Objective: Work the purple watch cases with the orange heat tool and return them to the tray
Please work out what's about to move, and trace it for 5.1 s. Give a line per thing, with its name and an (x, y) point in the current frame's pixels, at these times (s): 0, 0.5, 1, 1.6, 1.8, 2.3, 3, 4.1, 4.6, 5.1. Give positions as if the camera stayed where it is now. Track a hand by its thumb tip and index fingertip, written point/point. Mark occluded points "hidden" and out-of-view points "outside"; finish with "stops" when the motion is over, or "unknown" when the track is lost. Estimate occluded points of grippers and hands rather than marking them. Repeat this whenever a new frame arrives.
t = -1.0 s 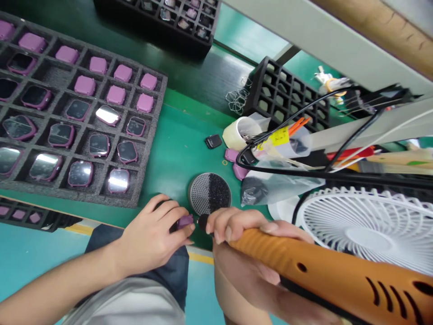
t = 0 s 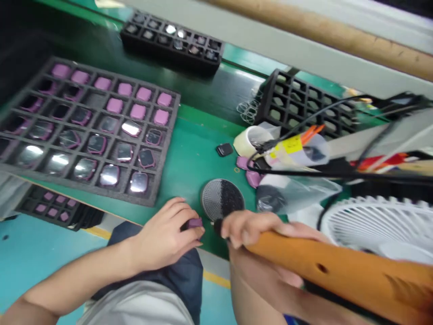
orange electric hand tool: (328, 266) (309, 256) (383, 260) (349, 255) (347, 252) (354, 257) (337, 269) (304, 265) (363, 262) (343, 250)
purple watch case: (194, 223) hidden hidden hidden (99, 100) stops
purple watch case: (114, 105) (114, 105) (114, 105) (117, 97) (144, 127) (192, 218) (195, 226) (197, 227) (196, 225) (200, 226)
left hand: (199, 240)/(202, 232) (91, 107)/(99, 82) (117, 107)/(111, 94) (140, 98)/(121, 80) (152, 134)/(153, 114) (189, 228)/(200, 222) (197, 235)/(205, 231) (196, 234)/(206, 232) (199, 241)/(206, 229) (198, 245)/(205, 233)
right hand: outside/(286, 232) outside/(291, 230) (381, 306)/(329, 224) (369, 304)/(307, 221) (365, 293)/(308, 223) (367, 295)/(310, 223) outside/(298, 231) outside/(272, 229) outside/(321, 227) (350, 277)/(294, 214)

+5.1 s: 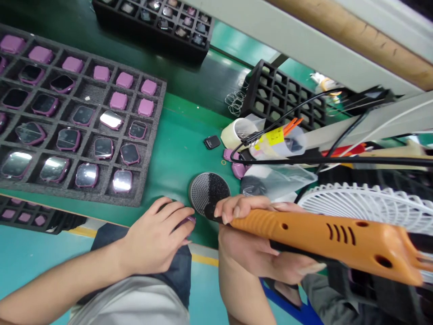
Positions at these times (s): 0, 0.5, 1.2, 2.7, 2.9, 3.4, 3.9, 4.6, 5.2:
orange electric hand tool: (321, 239) (314, 260) hidden (322, 239) (321, 239) (315, 266) (307, 265) (289, 267) (329, 249)
left hand: (187, 239)/(193, 226) (192, 237)/(194, 226) (193, 236)/(194, 226) (181, 229)/(191, 222) (188, 230)/(193, 223) (183, 231)/(194, 223) stops
right hand: (327, 264)/(278, 206) outside/(279, 226) unknown

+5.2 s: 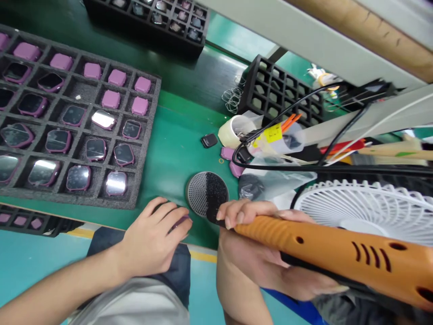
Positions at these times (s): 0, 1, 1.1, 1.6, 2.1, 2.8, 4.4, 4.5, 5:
orange electric hand tool: (332, 253) (309, 263) (308, 262) (300, 260) (285, 260) (300, 257) (340, 254) (337, 252) (331, 250)
purple watch case: (181, 219) (183, 219) (183, 219) (183, 220) (183, 220) (164, 213) hidden (80, 90) (80, 90)
purple watch case: (112, 98) (112, 98) (112, 98) (112, 98) (112, 98) (112, 98) (113, 95) (135, 134) (178, 215)
left hand: (183, 234)/(191, 223) (187, 234)/(191, 225) (188, 234)/(191, 225) (188, 235)/(191, 225) (187, 234)/(192, 225) (166, 219)/(179, 209) (128, 102)/(119, 76) (143, 142)/(144, 123) (183, 230)/(189, 222)
right hand: (392, 302)/(288, 216) (382, 324)/(278, 226) outside/(275, 224) (344, 306)/(268, 227) (306, 290)/(258, 224) (380, 321)/(280, 226) (353, 293)/(293, 220) (347, 287)/(292, 220) (340, 285)/(284, 219)

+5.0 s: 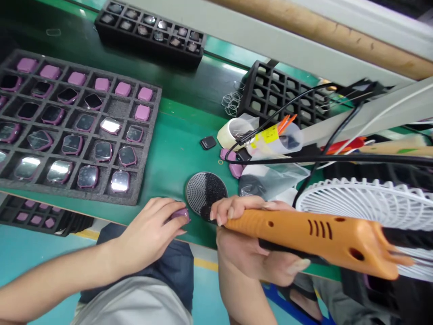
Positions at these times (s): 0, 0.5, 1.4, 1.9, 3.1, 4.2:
orange electric hand tool: (306, 235) (294, 242) (265, 243) (318, 236) (296, 248) (286, 269)
purple watch case: (179, 214) (179, 218) (181, 218) (181, 216) (184, 221) (184, 221)
left hand: (182, 228)/(188, 220) (181, 225)/(187, 224) (180, 228)/(189, 223) (181, 232)/(191, 220) (188, 236)/(192, 226) (186, 226)/(190, 222)
right hand: (313, 265)/(267, 209) (317, 280)/(258, 211) (263, 265)/(228, 209) (339, 270)/(276, 207) (378, 311)/(261, 216) (344, 318)/(271, 242)

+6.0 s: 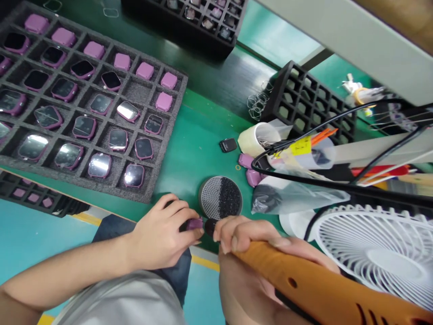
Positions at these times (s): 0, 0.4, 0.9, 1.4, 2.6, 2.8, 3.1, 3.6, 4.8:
orange electric hand tool: (318, 287) (364, 303) (361, 267) (369, 283) (350, 302) (373, 294) (378, 264) (361, 258) (336, 288)
left hand: (197, 238)/(202, 232) (197, 236)/(200, 227) (191, 232)/(197, 224) (192, 230)/(201, 226) (195, 231)/(195, 224) (196, 230)/(196, 223) (188, 231)/(199, 223) (191, 233)/(199, 225) (197, 236)/(201, 225)
right hand: outside/(281, 245) outside/(323, 246) outside/(305, 225) outside/(324, 239) outside/(287, 242) outside/(305, 235) (372, 282)/(338, 221) (372, 288)/(326, 221) outside/(286, 238)

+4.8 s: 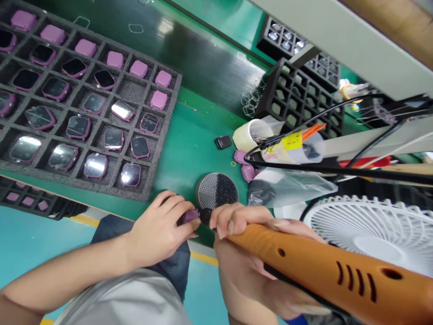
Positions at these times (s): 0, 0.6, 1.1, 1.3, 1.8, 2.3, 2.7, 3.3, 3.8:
orange electric hand tool: (325, 273) (326, 264) (326, 259) (335, 263) (399, 265) (356, 241) (347, 238) (389, 282) (341, 265)
purple watch case: (190, 216) (169, 193) (138, 108) (131, 89) (132, 89) (133, 89) stops
purple watch case: (159, 99) (159, 99) (159, 99) (159, 99) (166, 101) (172, 103) (188, 212) (188, 215) (187, 216)
left hand: (196, 232)/(199, 222) (165, 196)/(181, 188) (124, 104)/(147, 73) (123, 95)/(142, 76) (167, 103)/(162, 85) (173, 110)/(178, 102) (182, 212)/(192, 212) (184, 225)/(198, 221) (186, 225)/(197, 222)

